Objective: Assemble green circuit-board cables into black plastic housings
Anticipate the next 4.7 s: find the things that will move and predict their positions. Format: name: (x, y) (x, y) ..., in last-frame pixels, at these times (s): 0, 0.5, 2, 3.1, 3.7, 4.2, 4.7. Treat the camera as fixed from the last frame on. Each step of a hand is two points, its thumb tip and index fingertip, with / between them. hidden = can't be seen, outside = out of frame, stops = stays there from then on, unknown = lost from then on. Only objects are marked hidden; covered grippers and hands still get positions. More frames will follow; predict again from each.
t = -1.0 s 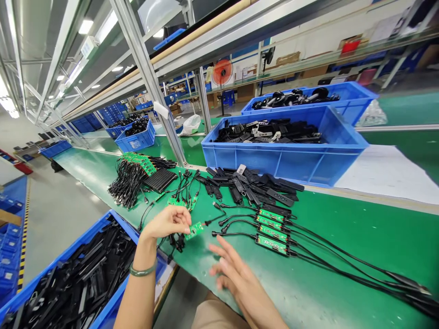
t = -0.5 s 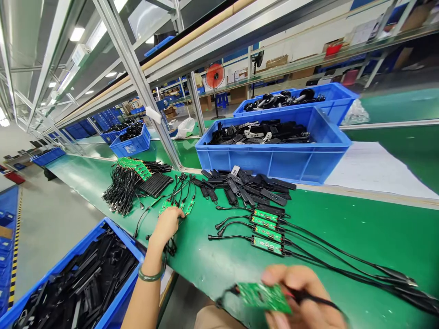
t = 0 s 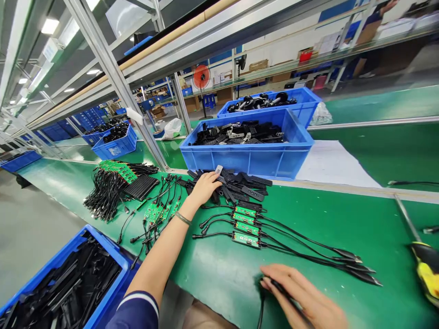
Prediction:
green circuit board with cables: (248, 287) (256, 284) (245, 287) (240, 276) (241, 277) (231, 272) (234, 271)
black plastic housing base: hidden (229, 237) (241, 284) (240, 283) (241, 284) (230, 279) (233, 277)
left hand: (217, 186)/(223, 183) (237, 243)/(239, 240) (244, 285)/(248, 284) (235, 273)/(242, 267) (236, 274)/(242, 268) (215, 269)/(220, 266) (219, 266)/(225, 270)

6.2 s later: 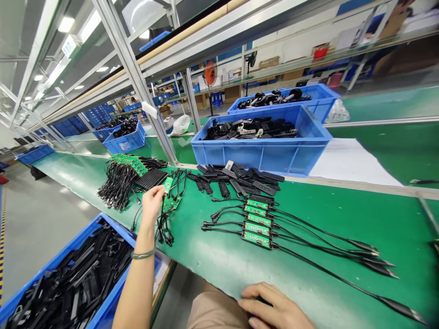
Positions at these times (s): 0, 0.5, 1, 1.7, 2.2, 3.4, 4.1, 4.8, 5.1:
green circuit board with cables: (168, 186) (201, 215) (262, 271) (242, 278) (244, 278) (242, 262) (246, 266) (246, 268) (238, 264)
black plastic housing base: hidden hidden (194, 194) (237, 262) (243, 264) (242, 268) (247, 273) (247, 274) (239, 271)
left hand: (168, 187)/(171, 187) (210, 212)/(215, 207) (196, 200)/(191, 203) (241, 278)/(245, 270) (242, 271)/(255, 273) (237, 261)/(245, 256) (243, 268)/(249, 261) (243, 267)/(248, 261) (241, 269)/(244, 257)

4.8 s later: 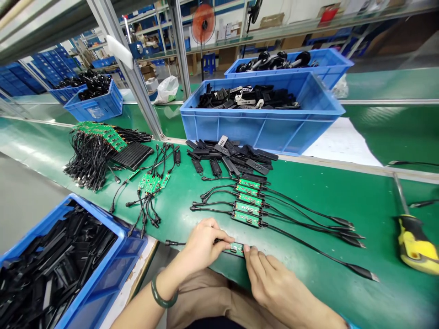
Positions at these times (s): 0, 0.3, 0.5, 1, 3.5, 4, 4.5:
green circuit board with cables: (235, 249) (227, 246) (225, 247) (227, 246) (248, 232) stops
black plastic housing base: (235, 254) (228, 252) (224, 253) (226, 252) (248, 237) stops
black plastic housing base: (178, 157) (178, 157) (178, 157) (178, 157) (178, 157) (176, 159) (204, 225)
left hand: (230, 246)/(235, 240) (228, 249)/(232, 237) (208, 248)/(217, 240) (212, 246)/(221, 243) (138, 209)/(153, 188) (183, 167)/(177, 163) (201, 232)/(209, 218)
right hand: (260, 263)/(244, 248) (242, 253)/(230, 243) (244, 254)/(228, 250) (247, 251)/(230, 248) unknown

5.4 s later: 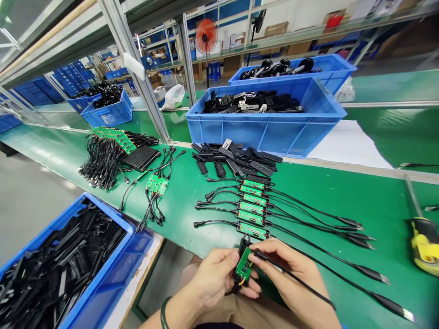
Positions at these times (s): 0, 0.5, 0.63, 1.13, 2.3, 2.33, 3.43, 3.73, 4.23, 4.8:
green circuit board with cables: (244, 264) (245, 259) (248, 260) (241, 250) (243, 252) (244, 252) (237, 253) (237, 253) (237, 251) (254, 236)
black plastic housing base: (243, 249) (243, 254) (245, 257) (241, 255) (243, 255) (243, 255) (237, 257) (236, 256) (237, 255) (255, 241)
left hand: (238, 251)/(252, 265) (256, 265)/(255, 265) (255, 265)/(245, 263) (236, 250)/(244, 242) (237, 251)/(246, 243) (237, 250)/(246, 243) (222, 249)/(230, 250) (221, 251)/(229, 250) (224, 254)/(227, 247) (264, 260)/(269, 199)
right hand: (249, 253)/(248, 256) (250, 252)/(246, 237) (251, 252)/(247, 244) (272, 283)/(252, 276) (268, 264)/(251, 253) (268, 265)/(251, 253) (259, 260)/(239, 254) (261, 261)/(240, 254) (260, 260)/(240, 253) (311, 221)/(302, 213)

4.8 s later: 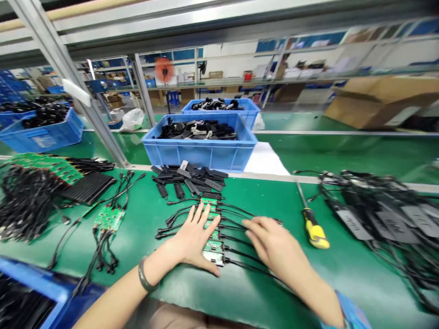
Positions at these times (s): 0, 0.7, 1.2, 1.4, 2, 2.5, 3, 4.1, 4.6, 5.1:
yellow and black screwdriver: (309, 218) (254, 256) (251, 231) (230, 222) (237, 199) (225, 188) (203, 187) (198, 222) (195, 257) (292, 201)
left hand: (223, 282)/(222, 216) (225, 275)/(217, 216) (224, 275)/(215, 215) (223, 275)/(214, 215) (224, 276)/(215, 215) (227, 276)/(214, 214) (162, 192)/(184, 193) (165, 191)/(180, 194) (167, 191)/(181, 194) (201, 218)/(193, 218)
right hand: (252, 231)/(246, 224) (238, 249)/(241, 253) (228, 227)/(231, 231) (221, 220)/(224, 225) (225, 197)/(230, 201) (217, 186)/(224, 190) (193, 188)/(198, 191) (199, 222)/(202, 227) (198, 253)/(195, 259) (292, 207)/(292, 205)

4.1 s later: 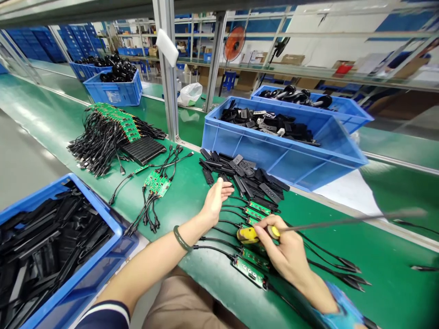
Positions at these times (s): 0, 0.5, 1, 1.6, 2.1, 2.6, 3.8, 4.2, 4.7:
green circuit board with cables: (250, 272) (250, 272) (250, 272) (242, 274) (270, 277) hidden hidden hidden hidden
black plastic housing base: (248, 278) (248, 278) (248, 278) (244, 280) (273, 286) (286, 309) hidden hidden hidden
yellow and black screwdriver: (276, 232) (273, 272) (395, 257) (404, 267) stops
black plastic housing cover: hidden hidden hidden (276, 191) (321, 303) (286, 303) outside hidden hidden
black plastic housing cover: hidden hidden hidden hidden hidden hidden hidden (283, 182) (308, 236)
left hand: (221, 177)/(233, 186) (223, 178)/(234, 187) (261, 223)/(250, 219) (234, 282)/(239, 265) (295, 314)/(276, 279) outside/(295, 311) (242, 262)/(249, 251) (258, 271)/(251, 259) (280, 291)/(265, 262)
right hand: (266, 229)/(268, 237) (260, 262)/(259, 268) (381, 261)/(387, 260) (276, 194)/(281, 196) (345, 296)/(332, 280) (301, 295)/(298, 293) outside (279, 197)/(278, 194) (328, 230)/(309, 220)

